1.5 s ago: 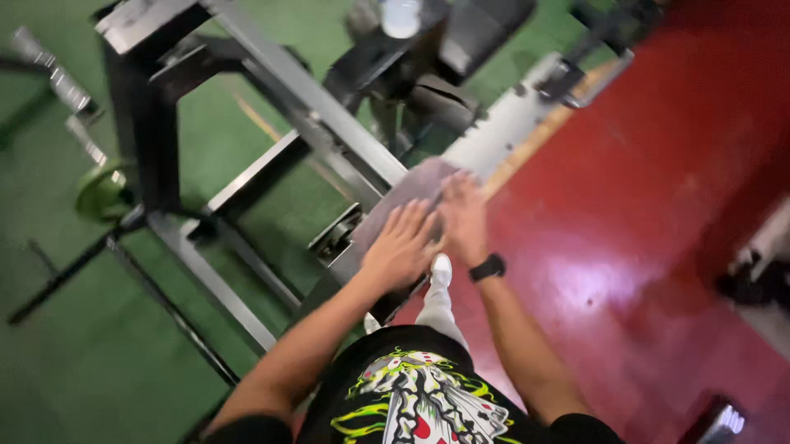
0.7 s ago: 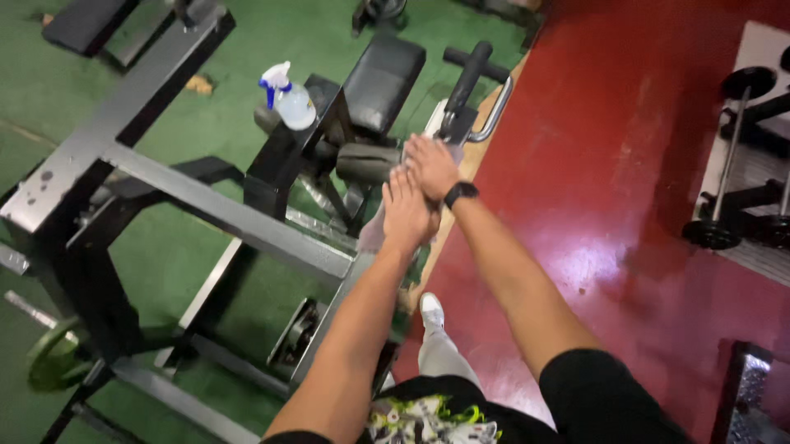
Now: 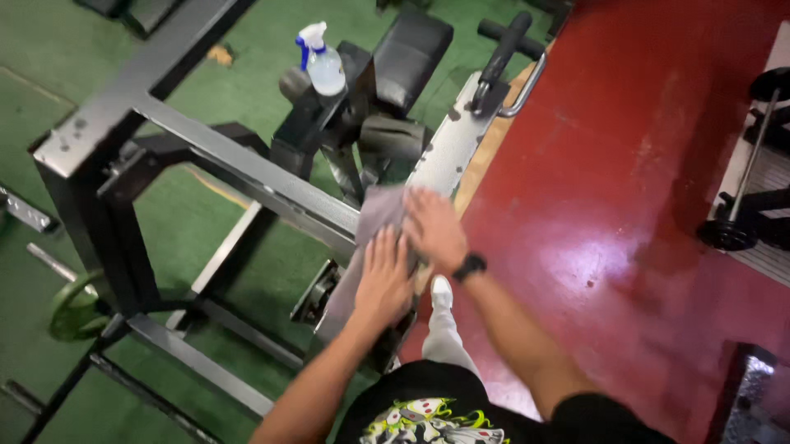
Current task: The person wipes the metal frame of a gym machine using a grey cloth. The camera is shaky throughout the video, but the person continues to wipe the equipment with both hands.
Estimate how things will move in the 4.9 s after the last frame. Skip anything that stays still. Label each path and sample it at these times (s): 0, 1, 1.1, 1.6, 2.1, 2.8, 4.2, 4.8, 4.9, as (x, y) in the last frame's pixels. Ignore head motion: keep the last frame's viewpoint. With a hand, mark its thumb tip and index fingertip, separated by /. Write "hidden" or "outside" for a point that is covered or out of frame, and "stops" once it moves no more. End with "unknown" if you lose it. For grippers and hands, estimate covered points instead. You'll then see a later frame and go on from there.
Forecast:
grey cloth: (377, 253) (403, 224) (379, 254) (403, 215) (443, 171) (376, 252) (455, 145) (363, 286) (363, 280)
left hand: (417, 274)/(403, 237) (422, 268)/(416, 222) (402, 302)/(400, 257) (425, 250)/(424, 205) (467, 198)/(448, 149) (416, 291)/(406, 248) (479, 166)/(463, 116) (394, 334)/(383, 294) (396, 329)/(385, 289)
right hand: (404, 225)/(402, 198) (404, 209)/(413, 177) (388, 246)/(392, 212) (424, 187)/(418, 165) (444, 139)/(438, 117) (399, 230)/(398, 201) (442, 116)/(441, 101) (392, 281)/(391, 246) (396, 273)/(391, 241)

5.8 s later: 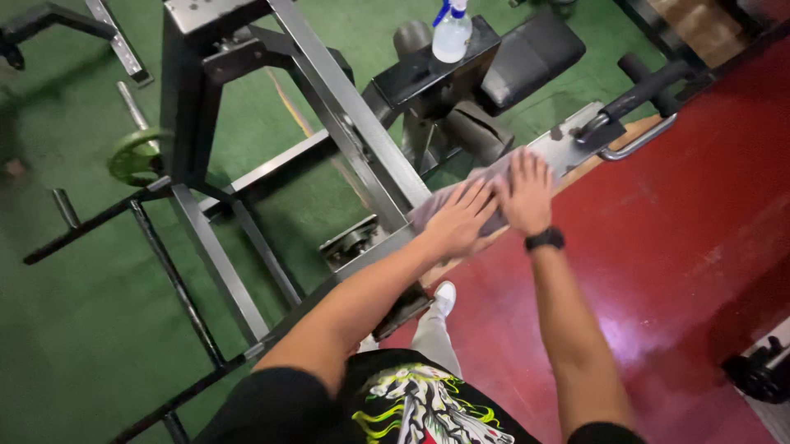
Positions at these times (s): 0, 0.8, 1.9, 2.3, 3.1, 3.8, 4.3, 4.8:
grey cloth: (478, 197) (485, 191) (440, 222) (522, 169) (440, 212) (530, 160) (427, 227) (499, 178)
left hand: (495, 242)/(499, 196) (505, 227)/(511, 179) (460, 270)/(467, 233) (540, 201)/(539, 154) (456, 260)/(462, 220) (537, 199)/(537, 143) (443, 281)/(450, 242) (507, 213)/(507, 161)
right hand: (497, 179)/(513, 151) (509, 163)/(521, 137) (467, 219)/(482, 188) (534, 140)/(543, 120) (471, 199)/(482, 176) (535, 130)/(551, 106) (445, 232)/(461, 201) (507, 146)/(512, 125)

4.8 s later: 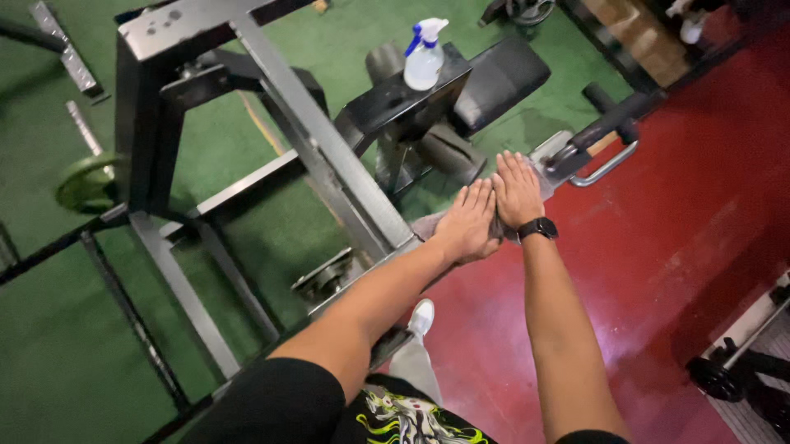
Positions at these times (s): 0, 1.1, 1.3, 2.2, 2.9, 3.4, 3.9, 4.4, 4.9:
grey cloth: (486, 208) (458, 232) (492, 209) (424, 265) (499, 204) (414, 268) (501, 207) (480, 224) (413, 259)
left hand: (496, 245)/(493, 193) (475, 272)/(482, 237) (509, 244)/(510, 201) (448, 325)/(455, 287) (514, 238)/(508, 188) (438, 326)/(443, 291) (501, 249)/(504, 194) (484, 259)/(492, 210) (433, 309)/(450, 272)
right hand: (492, 177)/(496, 156) (485, 213)/(491, 188) (510, 179)/(514, 158) (450, 262)/(464, 233) (506, 164)/(523, 145) (440, 265)/(467, 235) (502, 174)/(521, 150) (491, 189)/(509, 167) (445, 249)/(466, 220)

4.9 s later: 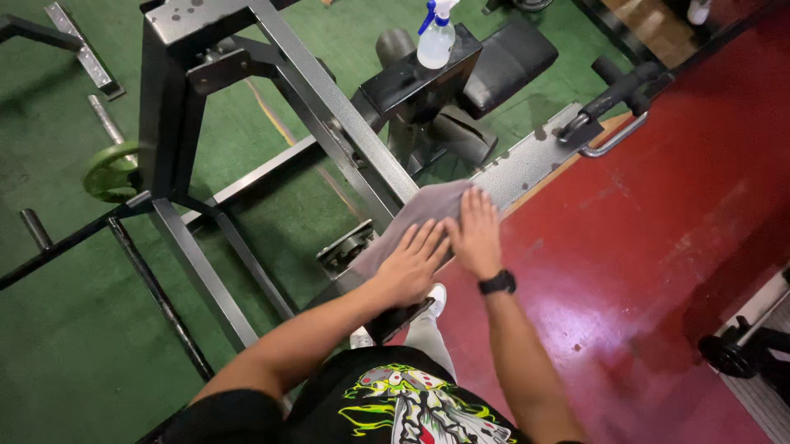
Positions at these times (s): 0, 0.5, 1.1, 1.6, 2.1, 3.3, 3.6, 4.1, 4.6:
grey cloth: (415, 229) (501, 176) (396, 253) (496, 175) (511, 173) (497, 182) (509, 172) (396, 244) (475, 192)
left hand: (435, 276)/(450, 239) (512, 206)/(506, 156) (416, 312)/(422, 270) (510, 215)/(517, 171) (537, 191)/(530, 153) (511, 216)/(514, 171) (517, 212)/(521, 162) (414, 307)/(425, 264) (502, 225)/(495, 184)
right hand: (445, 219)/(465, 191) (504, 138)/(523, 120) (417, 247)/(441, 220) (511, 150)/(525, 128) (519, 142)/(521, 125) (507, 157)/(518, 136) (510, 146)/(523, 127) (416, 243)/(435, 215) (486, 168)/(503, 145)

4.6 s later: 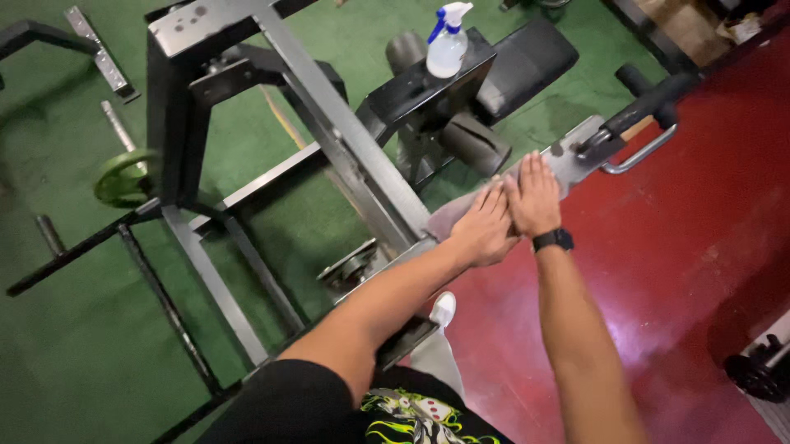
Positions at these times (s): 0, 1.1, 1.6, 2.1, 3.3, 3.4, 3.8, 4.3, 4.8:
grey cloth: (494, 205) (449, 229) (514, 194) (442, 246) (460, 234) (427, 260) (460, 234) (532, 199) (434, 257)
left hand: (522, 241)/(515, 197) (467, 288)/(467, 247) (524, 238)/(520, 186) (420, 297)/(435, 260) (444, 299)/(460, 254) (411, 322)/(432, 279) (449, 287)/(468, 244) (534, 236)/(536, 174) (424, 318)/(441, 268)
right hand: (505, 179)/(525, 155) (481, 222)/(496, 196) (518, 159)/(536, 138) (452, 248)/(484, 219) (462, 243)/(483, 217) (436, 268)/(458, 241) (472, 232)/(488, 205) (539, 164)/(552, 141) (443, 255)/(467, 231)

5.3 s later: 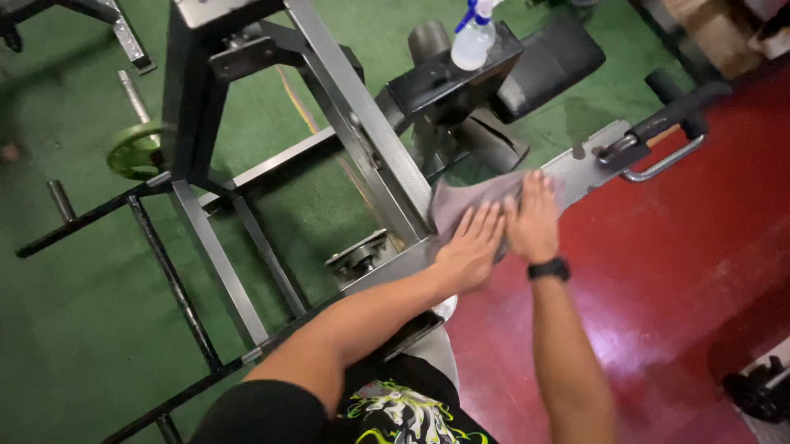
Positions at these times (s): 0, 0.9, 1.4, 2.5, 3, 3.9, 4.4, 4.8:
grey cloth: (489, 210) (512, 209) (417, 273) (511, 198) (464, 232) (461, 241) (471, 229) (532, 196)
left hand: (488, 256)/(503, 218) (503, 261)/(510, 206) (416, 334)/(422, 276) (524, 242)/(514, 193) (458, 297)/(455, 250) (443, 306)/(455, 264) (472, 291)/(475, 249) (525, 244)/(540, 194)
right hand: (507, 196)/(528, 173) (514, 186)/(542, 166) (431, 257)/(466, 234) (516, 174)/(544, 152) (466, 228)/(502, 205) (464, 225)/(495, 203) (482, 217)/(518, 194) (543, 168)/(570, 144)

